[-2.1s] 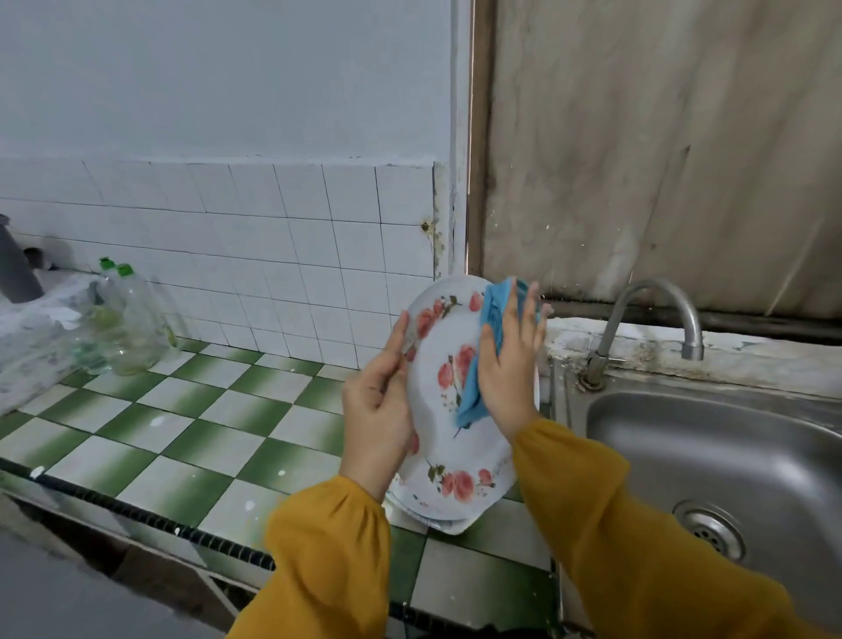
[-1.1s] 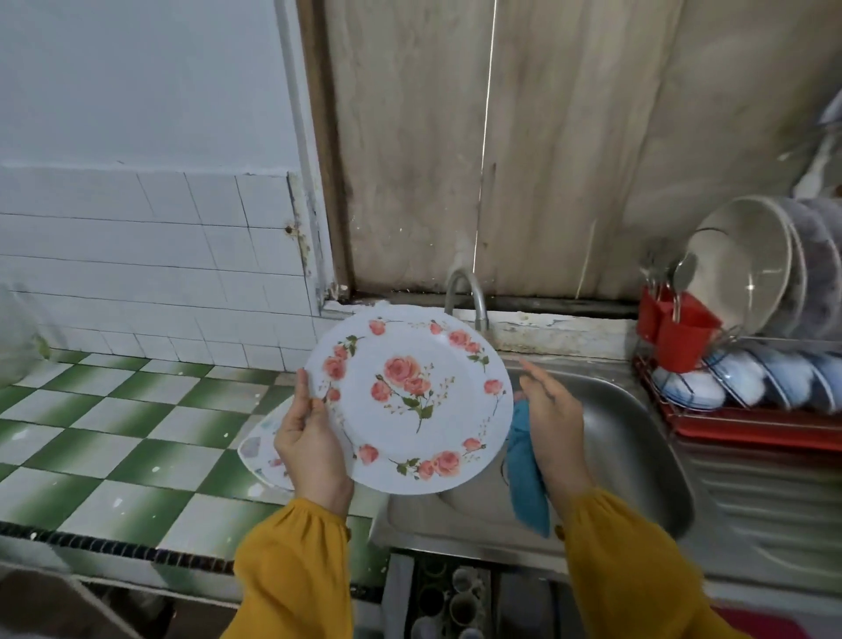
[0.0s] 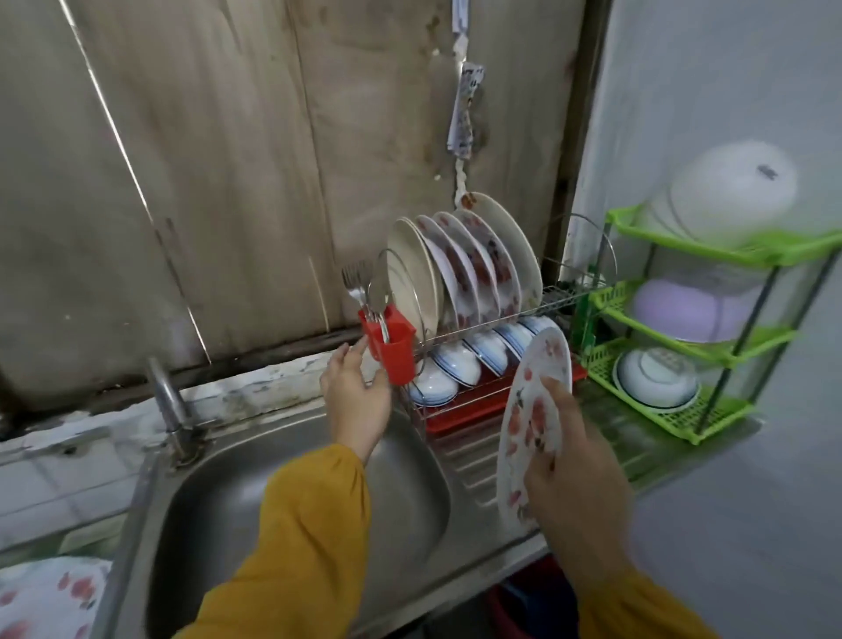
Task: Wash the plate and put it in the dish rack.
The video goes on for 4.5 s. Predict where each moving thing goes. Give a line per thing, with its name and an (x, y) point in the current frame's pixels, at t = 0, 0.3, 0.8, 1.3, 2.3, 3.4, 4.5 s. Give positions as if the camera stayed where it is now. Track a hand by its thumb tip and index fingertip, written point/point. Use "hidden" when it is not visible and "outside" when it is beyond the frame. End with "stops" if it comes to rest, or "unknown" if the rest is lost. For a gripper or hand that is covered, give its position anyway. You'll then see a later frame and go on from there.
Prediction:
round white plate with pink roses: (531, 424) (583, 334) (624, 225) (602, 208) (563, 222) (572, 230) hidden
round white plate with pink roses: (42, 609) (42, 609) (42, 609) (42, 609) (42, 609) (42, 609) outside
blue cloth: hidden hidden hidden hidden hidden (479, 353) (54, 623)
left hand: (380, 365)/(365, 336) (444, 308)/(433, 270) (539, 257)/(532, 210) (552, 251)/(523, 212) (550, 254)/(524, 215) (401, 379)/(381, 333) outside
right hand: (538, 448)/(548, 370) (597, 382)/(601, 309) (633, 273)/(642, 196) (607, 247)/(608, 189) (565, 262)/(560, 211) (468, 335)/(461, 304) (19, 593)/(22, 564)

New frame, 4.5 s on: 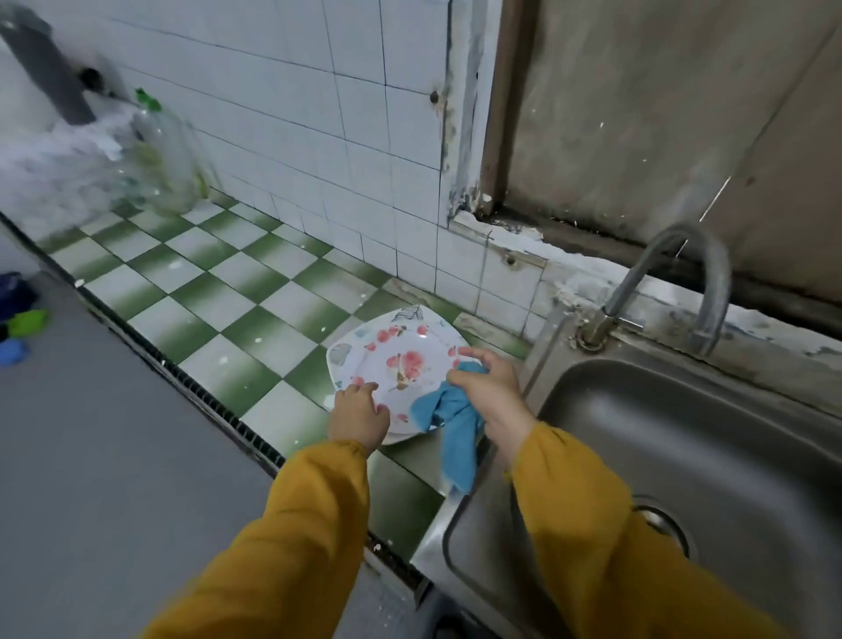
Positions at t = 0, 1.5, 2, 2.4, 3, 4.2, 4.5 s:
round white plate with pink roses: (403, 374) (368, 356) (341, 319) (330, 275) (323, 276) (355, 249) (344, 204)
blue cloth: (451, 419) (424, 369) (407, 327) (412, 283) (397, 210) (477, 205) (369, 282)
left hand: (379, 402)/(373, 382) (331, 346)/(327, 342) (327, 307)/(329, 288) (265, 254)/(258, 228) (301, 238)/(294, 200) (325, 216)/(319, 152) (293, 181)/(285, 115)
right hand: (445, 376)/(453, 354) (438, 353)/(429, 355) (424, 301)/(409, 305) (404, 282)/(414, 263) (367, 200)/(396, 161) (465, 191)/(520, 167) (351, 284)/(377, 221)

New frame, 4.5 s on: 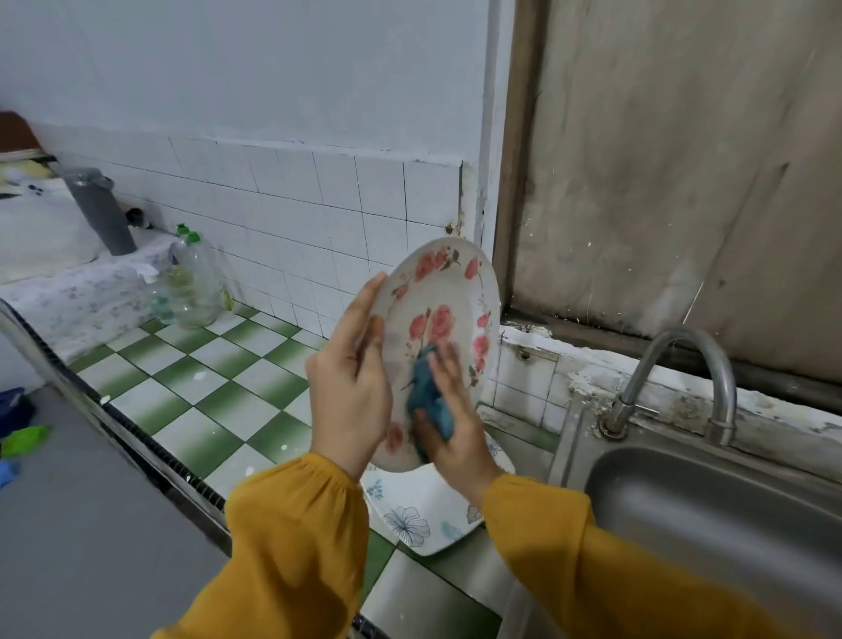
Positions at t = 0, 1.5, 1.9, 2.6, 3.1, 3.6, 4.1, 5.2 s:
round white plate with pink roses: (432, 345) (437, 335) (427, 383) (422, 372) (410, 366) (419, 380) (441, 413) (368, 380)
blue cloth: (428, 395) (543, 335) (529, 337) (469, 306) (482, 309) (491, 318) (466, 295) (468, 305)
left hand: (375, 322)/(374, 275) (315, 337)/(362, 363) (333, 375)/(335, 365) (339, 323)/(341, 286) (338, 321)/(337, 280) (349, 331)/(348, 289) (376, 359)/(376, 316) (303, 322)/(308, 278)
right hand: (412, 398)/(432, 342) (543, 300)/(530, 302) (513, 310)/(499, 313) (456, 291)/(482, 268) (472, 299)/(477, 284) (481, 313)/(482, 295) (484, 283)/(486, 289) (454, 300)/(457, 302)

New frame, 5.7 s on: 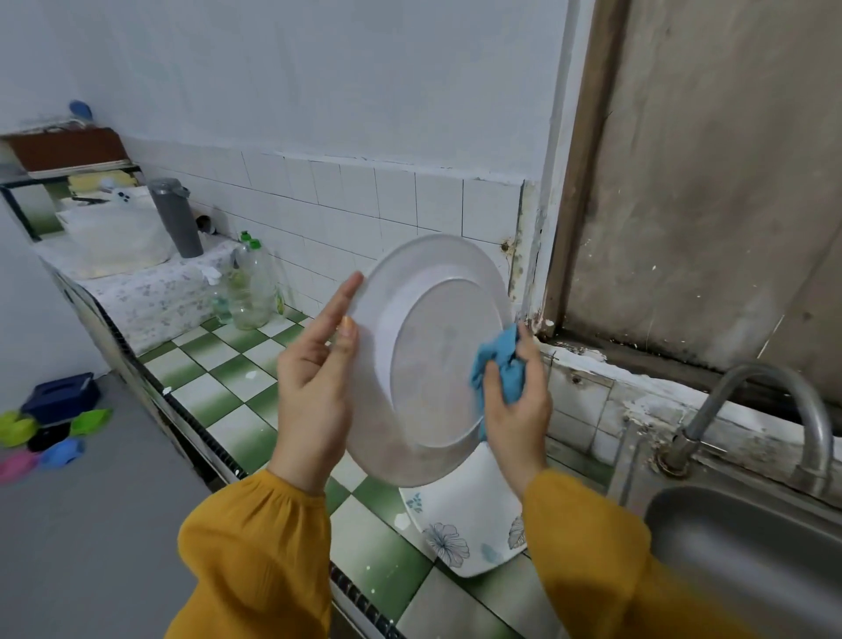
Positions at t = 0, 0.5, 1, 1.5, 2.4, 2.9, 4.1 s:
round white plate with pink roses: (429, 361) (435, 387) (452, 362) (498, 411) (501, 590) outside hidden
blue cloth: (499, 369) (498, 350) (440, 446) (571, 407) (534, 578) outside hidden
left hand: (351, 316)/(344, 267) (378, 342)/(373, 300) (362, 331)/(357, 287) (372, 380)/(383, 333) (411, 445)/(424, 391) (585, 558)/(566, 457) unknown
right hand: (485, 361)/(499, 331) (491, 342)/(511, 310) (425, 463)/(421, 444) (553, 401)/(570, 370) (519, 553)/(498, 498) outside unknown

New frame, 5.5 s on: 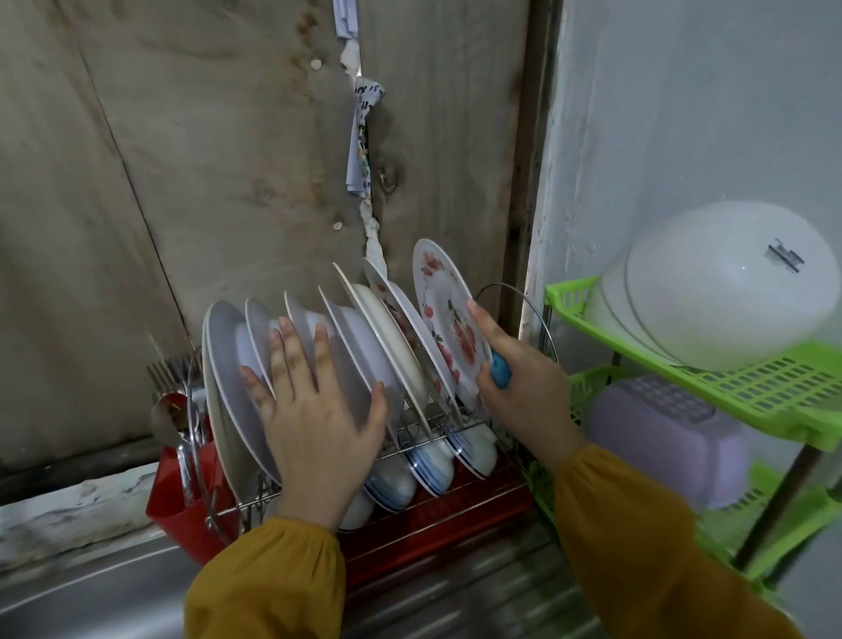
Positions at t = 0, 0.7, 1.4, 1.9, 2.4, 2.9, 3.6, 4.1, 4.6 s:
round white plate with pink roses: (451, 323) (435, 355) (418, 482) hidden hidden hidden hidden hidden hidden
blue cloth: (499, 370) (481, 431) outside outside outside outside outside outside outside
left hand: (376, 378)/(315, 327) (344, 437)/(324, 376) outside unknown
right hand: (479, 355)/(479, 294) (462, 420)/(468, 360) outside outside outside outside outside outside outside

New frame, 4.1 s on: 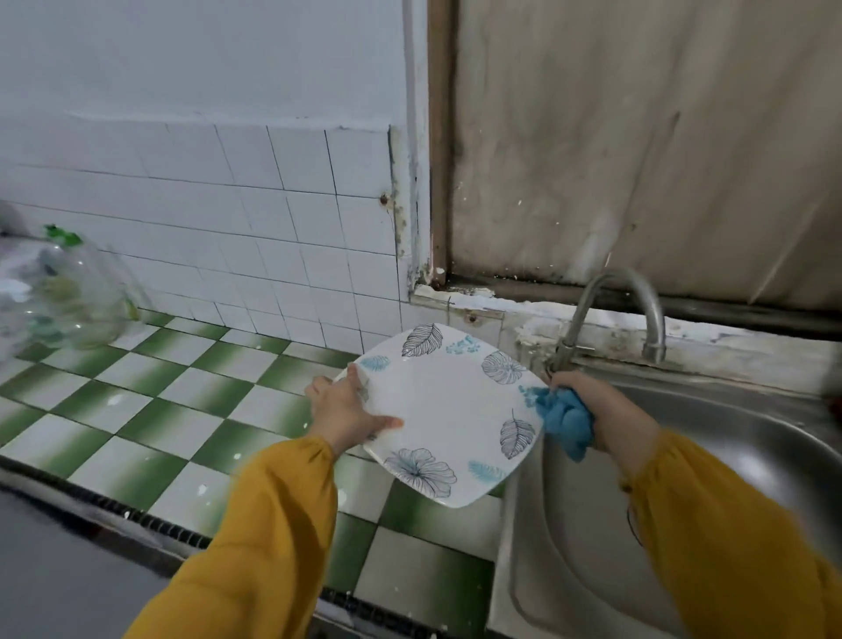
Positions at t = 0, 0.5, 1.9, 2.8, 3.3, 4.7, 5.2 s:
square white plate with leaf pattern: (445, 411) (580, 473) (724, 564) (686, 491) (669, 445) outside hidden
blue cloth: (563, 419) (792, 517) (667, 465) (594, 419) (567, 451) (751, 384) hidden
left hand: (403, 419)/(355, 367) (498, 445)/(444, 402) (659, 447)/(693, 467) (583, 409)/(621, 451) (566, 376)/(591, 407) (792, 379)/(803, 409) unknown
right hand: (545, 389)/(541, 398) (777, 474)/(759, 493) (652, 446)/(664, 400) (583, 402)/(594, 343) (549, 451)/(555, 374) (754, 366)/(841, 292) unknown

